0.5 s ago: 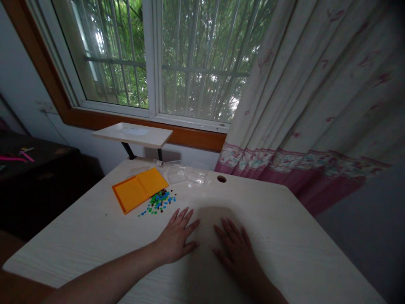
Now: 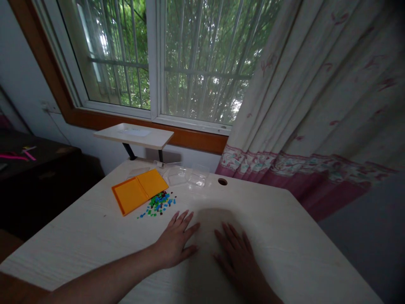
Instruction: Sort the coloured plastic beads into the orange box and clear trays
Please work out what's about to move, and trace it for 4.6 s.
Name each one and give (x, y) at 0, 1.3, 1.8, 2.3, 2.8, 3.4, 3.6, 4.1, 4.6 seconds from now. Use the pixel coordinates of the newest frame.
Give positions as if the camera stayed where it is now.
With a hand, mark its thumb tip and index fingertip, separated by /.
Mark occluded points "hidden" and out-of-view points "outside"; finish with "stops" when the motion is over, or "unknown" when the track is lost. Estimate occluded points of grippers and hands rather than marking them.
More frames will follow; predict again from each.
orange hinged plastic box: (140, 190) hidden (169, 188) (219, 217) (241, 221) (245, 225) (246, 225) (251, 226) (250, 226)
pile of coloured plastic beads: (159, 203) (159, 203) (159, 203) (159, 203) (159, 203) (159, 203) (159, 203) (159, 203) (166, 197)
right hand: (217, 255)/(215, 231) (218, 254)/(216, 232) (218, 253)/(217, 232) (244, 211)/(234, 206) (264, 211)/(258, 208) (269, 216)/(264, 214) (271, 217)/(267, 215) (242, 217)/(245, 205) (247, 220)/(242, 209)

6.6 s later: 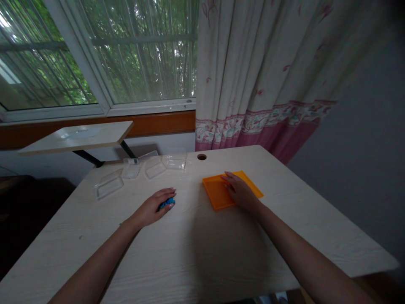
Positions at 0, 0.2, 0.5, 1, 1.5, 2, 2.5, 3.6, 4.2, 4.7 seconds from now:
orange hinged plastic box: (232, 190) (232, 190) (229, 190) (224, 182) (219, 177) (207, 175) stops
pile of coloured plastic beads: (165, 203) (177, 212) (193, 222) (188, 218) (188, 218) (188, 218) (188, 218) (189, 217) (188, 212) (190, 213)
left hand: (172, 205)/(178, 195) (185, 215)/(193, 206) (202, 224)/(210, 221) (184, 193)/(188, 194) (173, 202)/(173, 202) (176, 209)/(174, 207) (156, 234)/(156, 240) (186, 234)/(192, 250) (180, 220)/(188, 231) (168, 184)/(176, 188)
right hand: (227, 185)/(221, 177) (227, 185)/(221, 177) (227, 184)/(220, 176) (213, 196)/(211, 192) (212, 195)/(209, 195) (211, 194)/(205, 194) (213, 194)/(206, 193) (209, 247)/(199, 249) (208, 228)/(195, 224) (218, 187)/(207, 186)

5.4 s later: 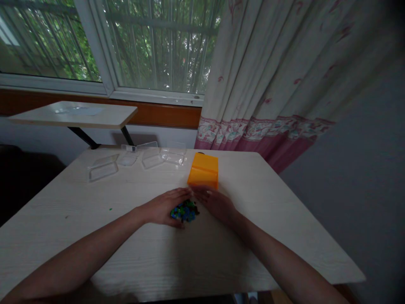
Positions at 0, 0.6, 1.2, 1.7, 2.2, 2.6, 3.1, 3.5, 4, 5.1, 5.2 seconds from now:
dark plastic bead: hidden hidden hidden hidden hidden hidden hidden (195, 202) (196, 202) (204, 180) (205, 178)
left hand: (182, 230)/(193, 197) (195, 220)/(195, 196) (194, 216)/(194, 191) (183, 199)/(189, 194) (173, 201)/(178, 196) (173, 202)/(180, 196) (176, 205)/(181, 199) (176, 202)/(181, 199) (176, 202)/(180, 199) (178, 196)/(176, 196) (178, 193)/(176, 193)
right hand: (208, 193)/(200, 188) (202, 191)/(191, 185) (197, 185)/(188, 185) (199, 184)/(188, 188) (197, 191)/(195, 192) (197, 200)/(198, 203) (197, 205)/(194, 203) (198, 203)/(195, 203) (197, 203)/(197, 204) (206, 182)/(205, 183) (208, 180)/(207, 181)

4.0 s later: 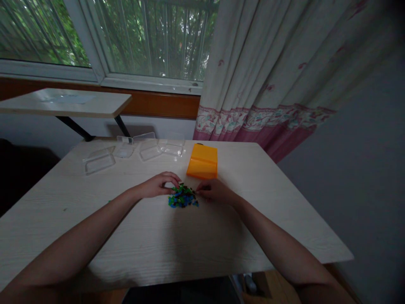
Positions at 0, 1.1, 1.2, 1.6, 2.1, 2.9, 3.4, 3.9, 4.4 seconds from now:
dark plastic bead: (196, 192) (203, 170) (205, 169) (201, 171) stops
dark plastic bead: hidden hidden hidden hidden hidden hidden hidden (189, 184) (195, 178)
left hand: (176, 192)/(179, 189) (177, 187)/(175, 187) (177, 183)/(175, 184) (172, 173)/(171, 175) (174, 173)/(175, 176) (179, 191)/(180, 185) (178, 192)/(181, 185) (184, 199)/(185, 194) (182, 196)/(183, 193)
right hand: (196, 193)/(197, 194) (205, 172)/(204, 173) (207, 171)/(206, 171) (208, 169)/(207, 169) (202, 176)/(201, 177) (191, 198)/(186, 193) (192, 194)/(187, 191) (192, 185)/(188, 185) (198, 178)/(195, 178)

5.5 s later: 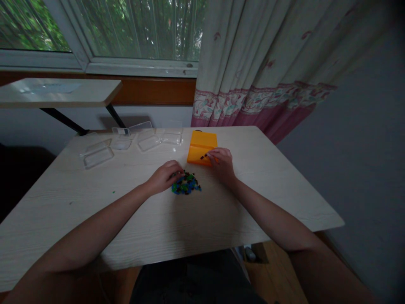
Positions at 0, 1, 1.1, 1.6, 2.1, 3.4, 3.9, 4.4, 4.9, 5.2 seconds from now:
dark plastic bead: hidden hidden hidden hidden hidden (191, 166) (201, 155) (203, 154) (203, 154) hidden
left hand: (183, 175)/(184, 175) (183, 171)/(181, 168) (183, 171)/(181, 168) (183, 175)/(184, 172) (184, 179)/(184, 174) (181, 174)/(184, 170) (180, 184)/(182, 181) stops
right hand: (209, 155)/(207, 155) (208, 155)/(206, 156) (208, 155)/(206, 154) (194, 173)/(190, 167) (191, 179)/(187, 176) (195, 168)/(193, 166) (205, 157)/(204, 156) (206, 155)/(207, 155) stops

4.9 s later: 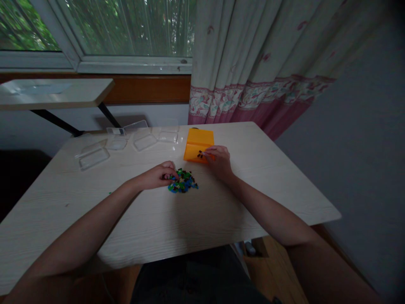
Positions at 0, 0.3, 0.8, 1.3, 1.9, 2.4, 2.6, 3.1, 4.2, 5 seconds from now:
dark plastic bead: hidden hidden hidden hidden hidden hidden hidden (184, 171) (199, 154) (198, 154)
left hand: (174, 183)/(179, 181) (175, 182)/(179, 181) (175, 182)/(177, 181) (176, 182)/(178, 182) (179, 173)/(177, 174) (182, 172)/(181, 173) (182, 172)/(182, 173) (182, 172)/(183, 174) (171, 178)/(173, 174) (173, 174)/(172, 176)
right hand: (204, 152)/(204, 153) (204, 153)/(204, 150) (204, 153)/(203, 152) (203, 153)/(202, 152) (193, 167)/(190, 163) (185, 174)/(180, 169) (186, 174)/(181, 169) (187, 173)/(184, 171) (203, 152)/(203, 155) (201, 154)/(201, 156)

